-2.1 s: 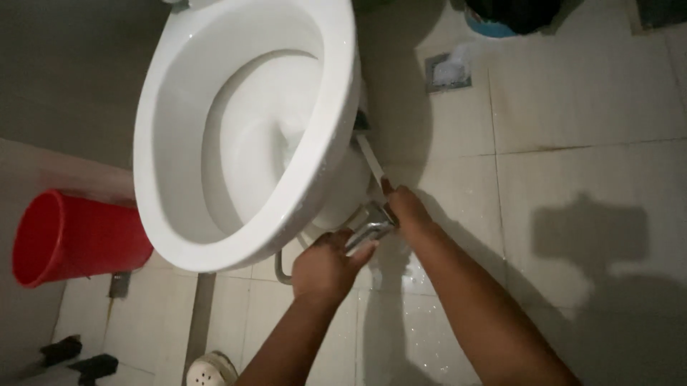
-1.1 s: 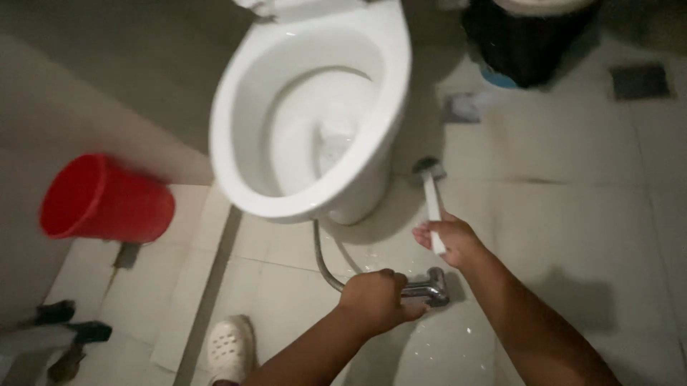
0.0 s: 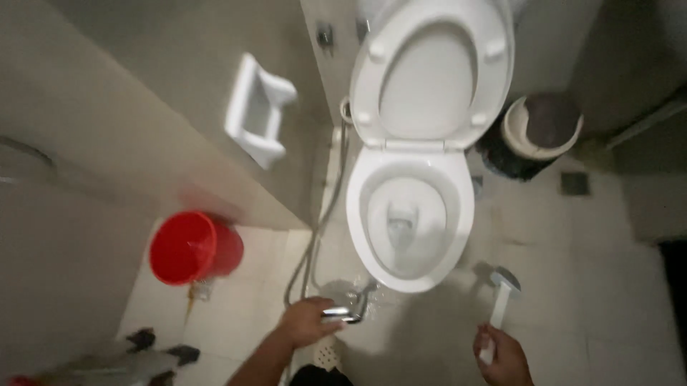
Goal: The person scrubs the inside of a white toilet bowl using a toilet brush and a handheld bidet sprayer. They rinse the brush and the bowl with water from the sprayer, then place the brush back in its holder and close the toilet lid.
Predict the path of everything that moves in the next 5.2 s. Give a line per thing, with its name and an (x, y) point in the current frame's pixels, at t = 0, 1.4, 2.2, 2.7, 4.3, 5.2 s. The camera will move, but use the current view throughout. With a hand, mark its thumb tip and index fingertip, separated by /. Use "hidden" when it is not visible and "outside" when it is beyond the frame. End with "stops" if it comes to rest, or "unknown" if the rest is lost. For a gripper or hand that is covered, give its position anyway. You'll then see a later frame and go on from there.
white-handled toilet brush: (498, 312) (495, 242) (417, 201) (432, 193) (454, 146) (392, 134)
chrome handheld bidet sprayer: (341, 313) (447, 226) (424, 231) (425, 221) (407, 200) (364, 167)
left hand: (343, 327)/(333, 304) (448, 230)/(425, 263) (405, 234)/(419, 262) (385, 204)/(386, 220) (436, 101)/(445, 102) (343, 136)/(345, 138)
right hand: (483, 333)/(475, 333) (470, 244)/(457, 264) (418, 232)/(404, 244) (416, 235)/(402, 236) (391, 220)/(389, 209) (354, 186)/(347, 184)

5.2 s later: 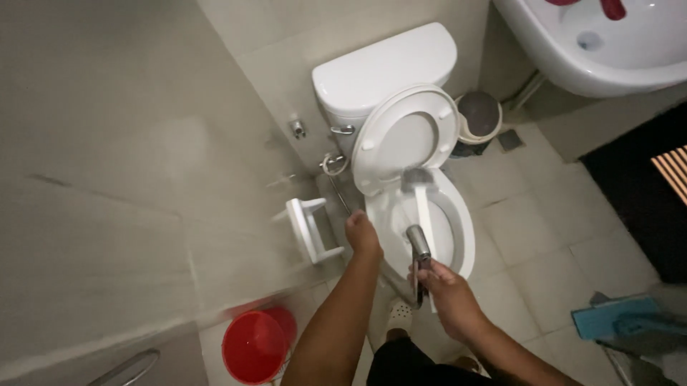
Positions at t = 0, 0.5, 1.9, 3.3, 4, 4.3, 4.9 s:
white-handled toilet brush: (426, 225) (481, 196) (424, 227) (442, 217) (528, 120) (527, 102) (495, 93)
chrome handheld bidet sprayer: (420, 253) (467, 215) (406, 248) (433, 260) (450, 184) (478, 153) (488, 133)
left hand: (363, 213)/(361, 211) (425, 223)/(425, 221) (405, 260)/(398, 273) (431, 271)/(410, 276) (457, 190)/(437, 203) (488, 157)/(469, 168) (502, 134)/(472, 139)
right hand: (423, 270)/(412, 266) (466, 228)/(453, 230) (428, 249)/(421, 250) (449, 226)/(444, 226) (526, 141)/(526, 134) (537, 125)/(537, 128) (489, 114)/(487, 119)

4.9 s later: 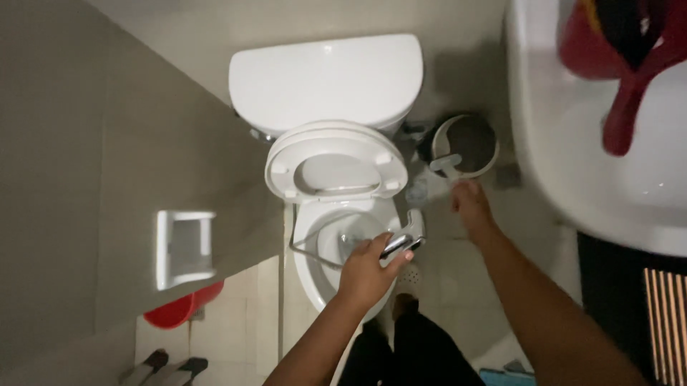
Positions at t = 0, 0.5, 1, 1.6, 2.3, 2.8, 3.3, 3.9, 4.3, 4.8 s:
white-handled toilet brush: (455, 178) (449, 168) (424, 146) (431, 152) (428, 150) (415, 144) (400, 138) stops
chrome handheld bidet sprayer: (403, 239) (392, 248) (402, 201) (404, 179) (394, 191) (297, 236) (241, 316) (272, 342) (304, 329) (312, 356)
white toilet lid and seat: (337, 164) (337, 164) (337, 164) (337, 164) (337, 164) (337, 164) (306, 186) (336, 255) (340, 239) (333, 244)
left hand: (410, 254)/(388, 232) (396, 263)/(377, 240) (407, 216)/(389, 200) (409, 187)/(394, 179) (398, 203)/(382, 191) (302, 247)/(291, 234) (243, 332)/(234, 308) (271, 362)/(263, 337) (304, 346)/(296, 323) (312, 371)/(303, 347)
right hand: (455, 186)/(454, 187) (472, 175)/(463, 172) (443, 150)/(439, 149) (434, 145)/(430, 145) (435, 147)/(435, 141) (363, 126)/(363, 106) (317, 194)/(329, 178) (350, 339)/(344, 333) (342, 329)/(340, 309) (352, 294)/(347, 293)

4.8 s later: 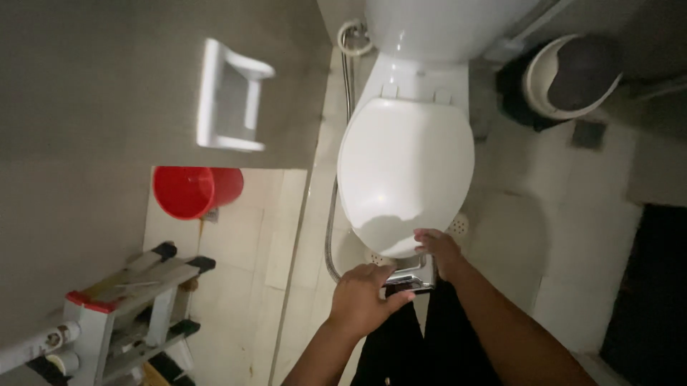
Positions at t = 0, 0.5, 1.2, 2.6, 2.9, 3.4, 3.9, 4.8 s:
chrome handheld bidet sprayer: (408, 279) (427, 308) (575, 358) (256, 259) (359, 304) outside (524, 350) (409, 315)
white toilet lid and seat: (406, 175) (401, 197) stops
left hand: (412, 295)/(392, 269) (423, 335)/(402, 296) outside/(524, 333) (251, 302)/(261, 252) (326, 362)/(349, 317) outside/(439, 342) (428, 371)/(437, 351) (358, 320)/(366, 299)
right hand: (422, 233)/(413, 232) (444, 184)/(435, 175) (596, 160)/(563, 138) (255, 285)/(242, 253) (364, 343)/(350, 269) outside/(443, 330) (514, 357)/(506, 325) (386, 335)/(393, 306)

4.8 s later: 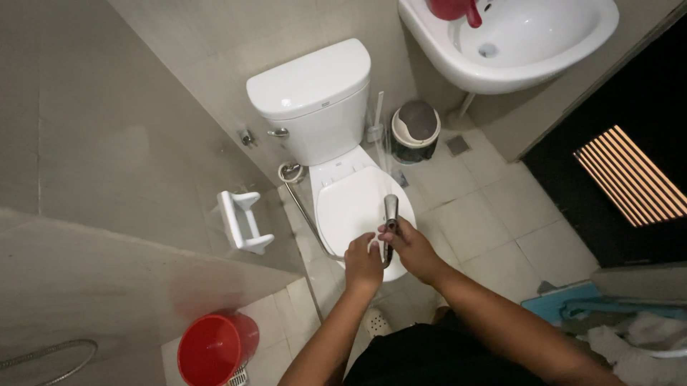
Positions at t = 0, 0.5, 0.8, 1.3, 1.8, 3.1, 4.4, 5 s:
chrome handheld bidet sprayer: (390, 220) (452, 217) (457, 218) (393, 228) (362, 267) (409, 215) (329, 241) (280, 274)
left hand: (375, 243)/(372, 236) (391, 256)/(390, 239) (392, 259)/(396, 242) (369, 245)/(370, 232) (273, 211)/(269, 208) (327, 206)/(337, 222) (223, 158)/(222, 148) (231, 216)/(244, 215)
right hand: (387, 232)/(384, 227) (442, 219)/(441, 221) (448, 216)/(445, 216) (393, 240)/(388, 233) (370, 283)/(354, 260) (409, 213)/(403, 212) (339, 262)/(319, 241) (295, 292)/(269, 266)

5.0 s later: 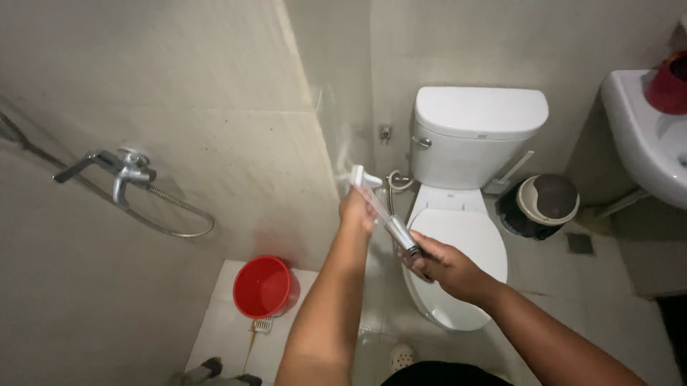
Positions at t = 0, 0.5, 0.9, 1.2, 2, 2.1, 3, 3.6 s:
chrome handheld bidet sprayer: (407, 242) (454, 235) (497, 234) (553, 237) (604, 245) (598, 234) (602, 213) (595, 187)
left hand: (356, 183)/(365, 188) (361, 219)/(362, 220) (406, 218)/(410, 219) (467, 232)/(471, 228) (567, 261)/(561, 244) (574, 258)/(566, 236) (590, 226)/(568, 216) (587, 196)/(581, 211)
right hand: (414, 263)/(399, 231) (450, 243)/(443, 240) (497, 237)/(491, 234) (549, 236)/(545, 234) (603, 245)/(599, 242) (595, 239)/(593, 232) (596, 221)/(586, 218) (591, 196)/(579, 195)

